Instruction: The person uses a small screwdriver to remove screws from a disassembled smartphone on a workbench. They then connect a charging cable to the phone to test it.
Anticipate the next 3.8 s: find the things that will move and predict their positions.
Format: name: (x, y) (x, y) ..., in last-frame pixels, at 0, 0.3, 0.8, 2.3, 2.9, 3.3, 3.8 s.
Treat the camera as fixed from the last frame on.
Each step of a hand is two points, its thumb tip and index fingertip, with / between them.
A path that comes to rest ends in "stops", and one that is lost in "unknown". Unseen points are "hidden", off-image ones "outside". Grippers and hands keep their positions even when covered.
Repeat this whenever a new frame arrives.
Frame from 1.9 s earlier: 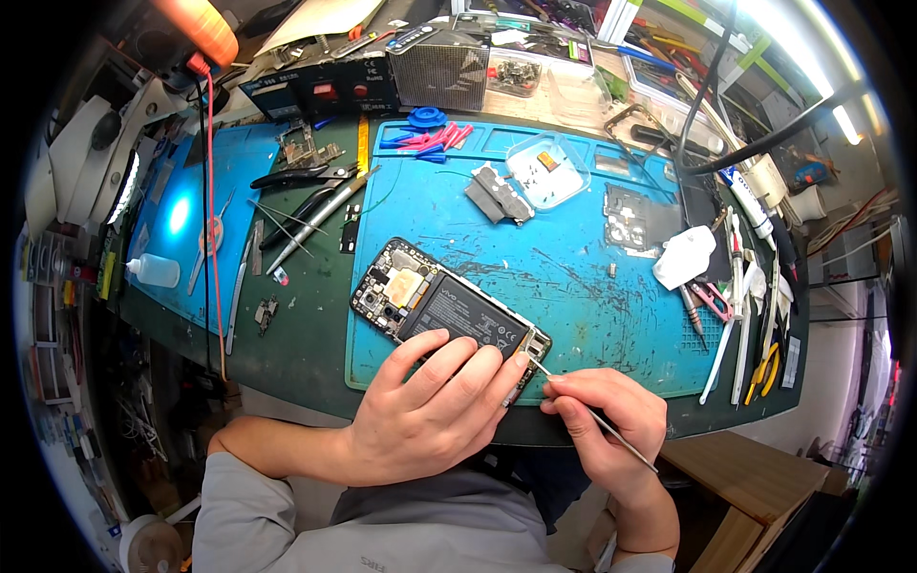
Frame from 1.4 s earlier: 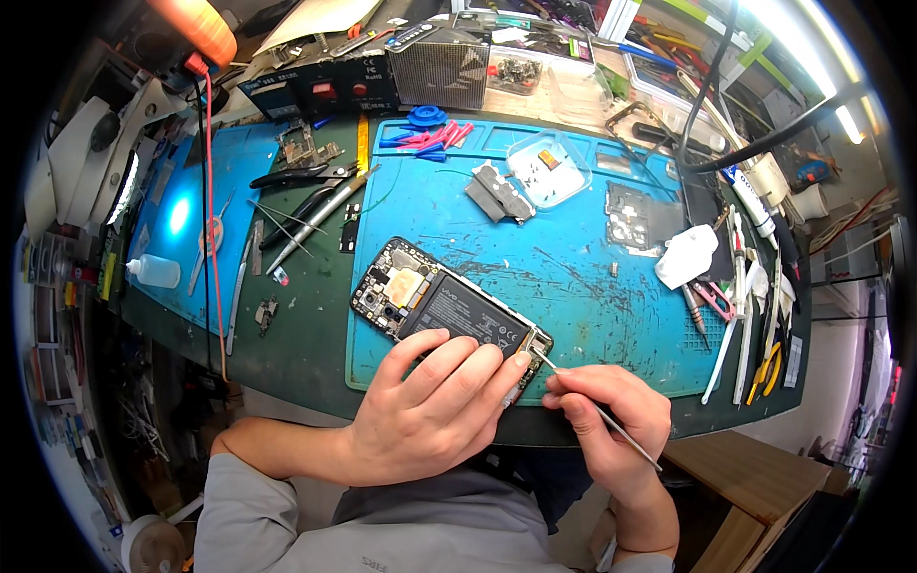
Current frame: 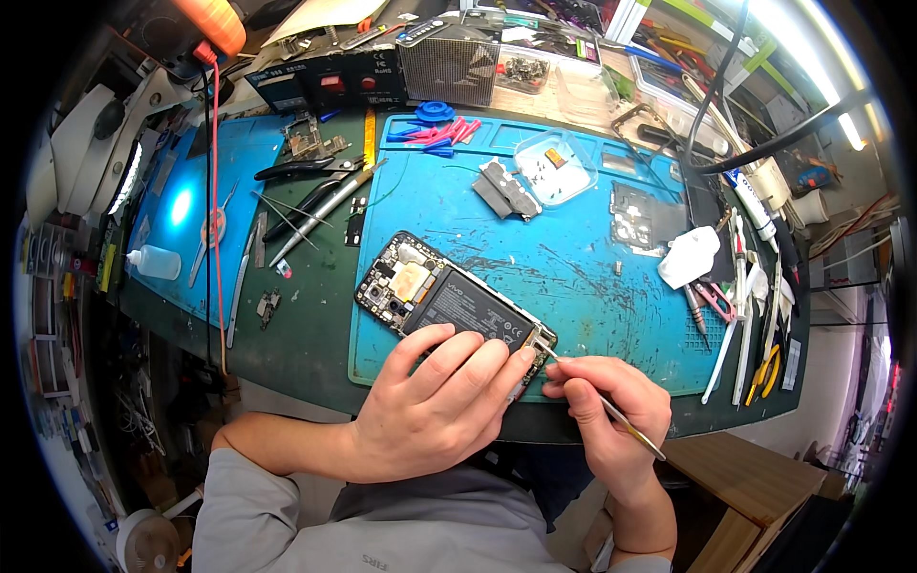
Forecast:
metal tweezers: (600, 400) (599, 398) (600, 398) (598, 407) (596, 408) (596, 408) (584, 411)

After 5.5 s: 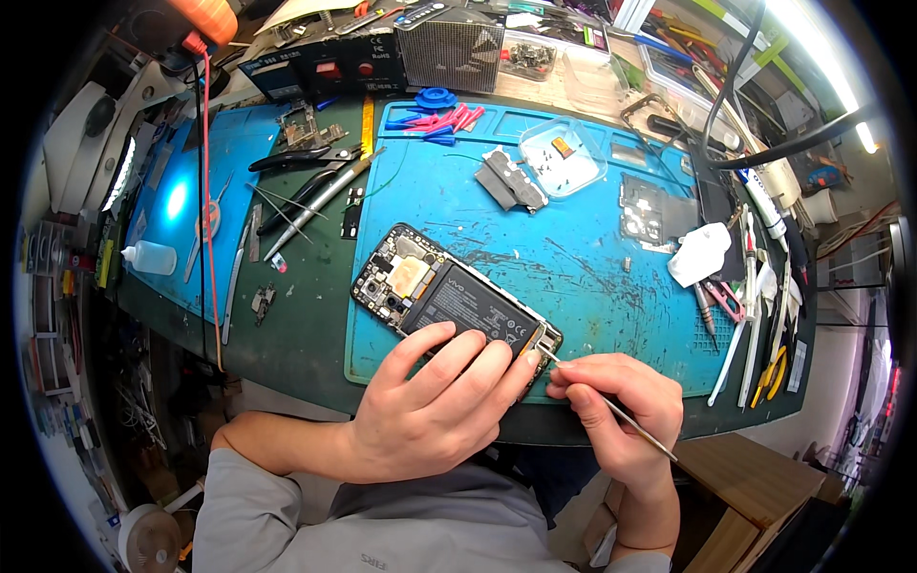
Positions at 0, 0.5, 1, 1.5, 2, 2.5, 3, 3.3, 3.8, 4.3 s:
metal tweezers: (608, 403) (607, 403) (614, 382) (613, 386) (615, 388) (613, 389) stops
left hand: (477, 396)/(527, 359) (474, 397)/(526, 363) (489, 367)/(526, 315) (483, 361)/(538, 325) (469, 356)/(535, 325) (461, 354)/(531, 328) stops
right hand: (561, 389)/(562, 369) (561, 390)/(561, 369) (569, 366)/(568, 342) (571, 369)/(569, 348) (572, 371)/(570, 350) (571, 375)/(570, 353) (566, 376)/(567, 355) stops

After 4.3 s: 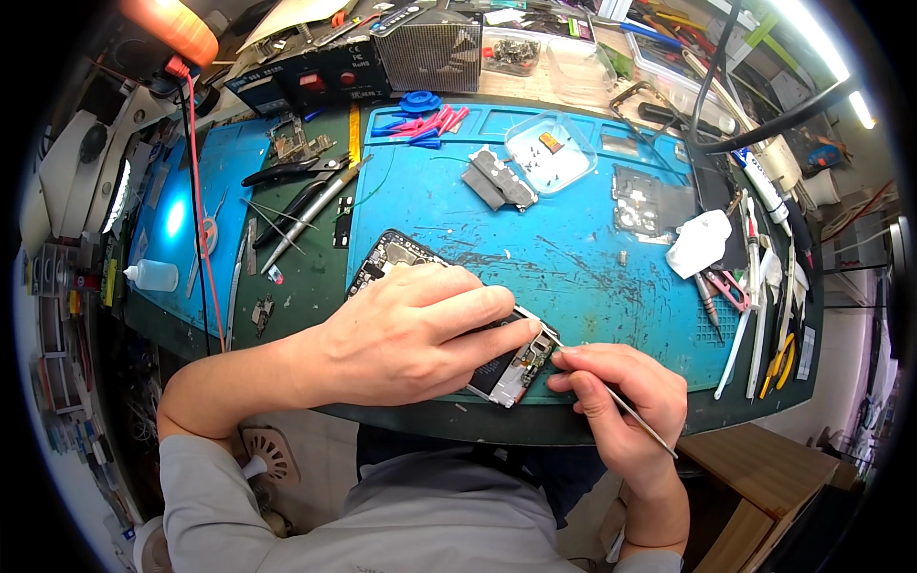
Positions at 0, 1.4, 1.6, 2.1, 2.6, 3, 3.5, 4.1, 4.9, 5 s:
left hand: (454, 357)/(530, 329) (455, 353)/(540, 333) (455, 358)/(538, 337) (474, 403)/(521, 348) (476, 402)/(519, 348) (478, 401)/(520, 348) (479, 402)/(521, 348) (478, 403)/(526, 348) (478, 403)/(530, 354) (478, 403)/(531, 355)
right hand: (563, 378)/(565, 353) (565, 388)/(557, 372) (564, 389)/(558, 372) (564, 388)/(562, 371) (559, 390)/(560, 369) (560, 388)/(560, 370) (562, 389)/(562, 371) (571, 382)/(568, 360) (569, 384)/(566, 364) (567, 385)/(564, 366)

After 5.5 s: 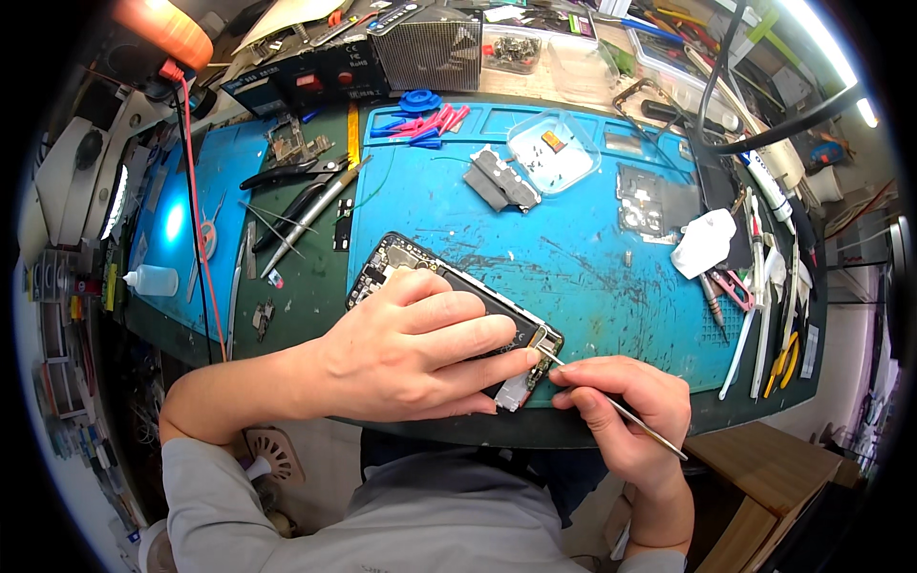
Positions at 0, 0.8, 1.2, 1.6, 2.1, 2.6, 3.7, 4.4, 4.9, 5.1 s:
metal tweezers: (612, 403) (615, 397) (612, 399) (613, 403) (617, 401) (612, 402) (614, 401) (618, 395) (600, 386) (590, 372)
left hand: (483, 406)/(532, 361) (484, 405)/(527, 343) (484, 405)/(527, 341) (490, 407)/(541, 335) (484, 411)/(540, 337) (487, 409)/(543, 337) (489, 407)/(531, 346) (488, 406)/(524, 352) stops
right hand: (564, 392)/(565, 374) (572, 387)/(570, 365) (563, 393)/(563, 371) (562, 395)/(565, 377) (567, 394)/(568, 376) (562, 394)/(562, 377) (572, 390)/(569, 371) (574, 387)/(571, 364) (551, 397)/(555, 353) (544, 389)/(546, 348)

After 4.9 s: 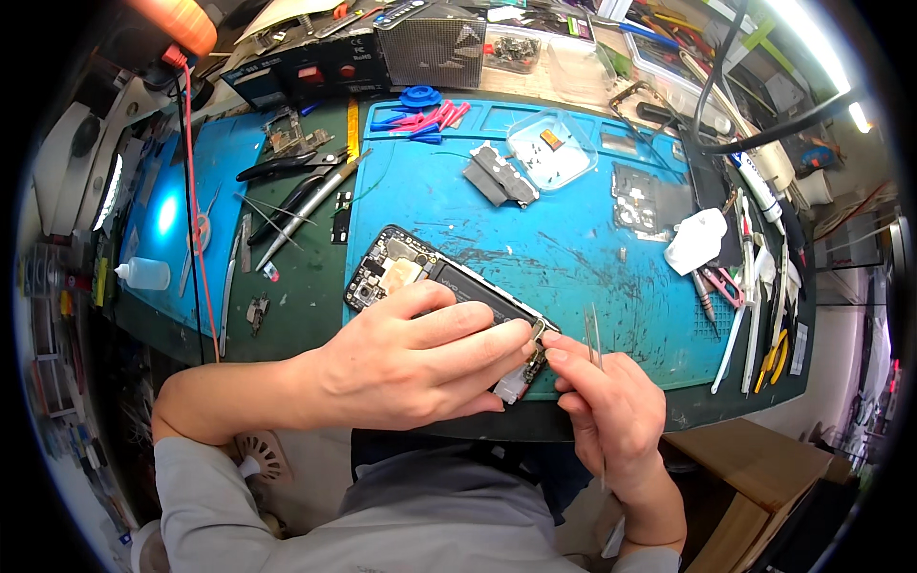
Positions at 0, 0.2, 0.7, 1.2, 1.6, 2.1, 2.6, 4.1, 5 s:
metal tweezers: (598, 380) (587, 366) (611, 407) (621, 385) (614, 394) stops
right hand: (549, 391)/(553, 347) (541, 384)/(543, 343) (578, 376)/(577, 326) (574, 388)/(581, 343) (571, 396)/(566, 361) (573, 394)/(567, 363) (562, 396)/(564, 363) (570, 394)/(569, 373) (570, 390)/(568, 376)

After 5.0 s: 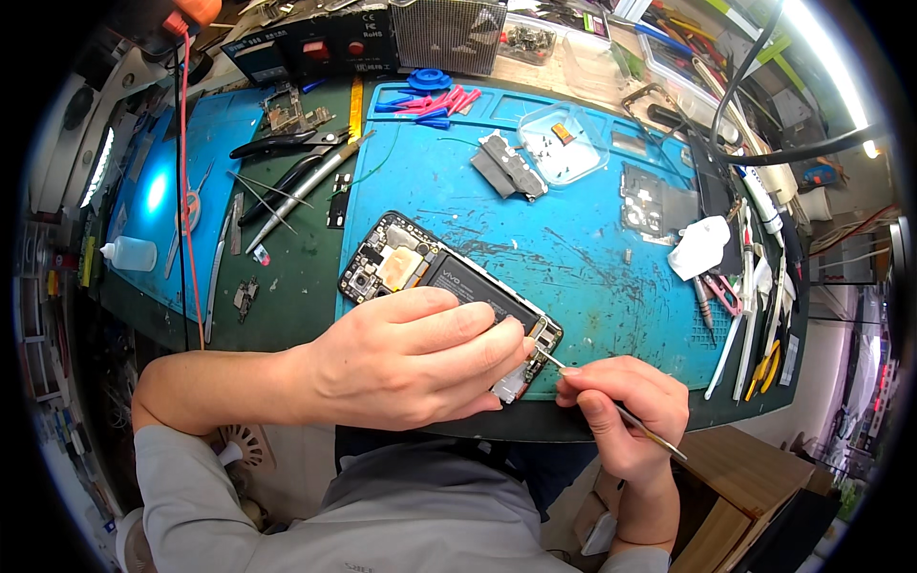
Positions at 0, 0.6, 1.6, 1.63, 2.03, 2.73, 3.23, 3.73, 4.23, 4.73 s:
metal tweezers: (612, 403) (613, 398) (720, 322) (723, 316) (738, 255) hidden hidden hidden hidden hidden
opened smartphone with exposed battery: (450, 304) (450, 304) (454, 294) (455, 294) (468, 302) (483, 305) stops
black phone speaker module: (509, 166) (509, 166) (509, 166) (509, 166) (509, 166) (503, 168) (501, 183) (599, 259) (514, 266) (559, 339)
left hand: (488, 391)/(527, 342) (483, 393)/(526, 344) (494, 379)/(542, 319) (495, 378)/(544, 319) (453, 342)/(519, 272) (455, 136)/(450, 90) (488, 167)/(503, 148) (483, 159)/(511, 184) (513, 272)/(553, 175) (506, 274)/(548, 199)
right hand: (568, 390)/(566, 375) (574, 387)/(568, 368) (728, 315)/(733, 287) (733, 313)/(736, 283) (725, 277)/(730, 246) (532, 192)/(556, 196) (546, 208)/(552, 182) (616, 229)/(618, 187) (568, 241)/(575, 192) (586, 301)/(586, 279)

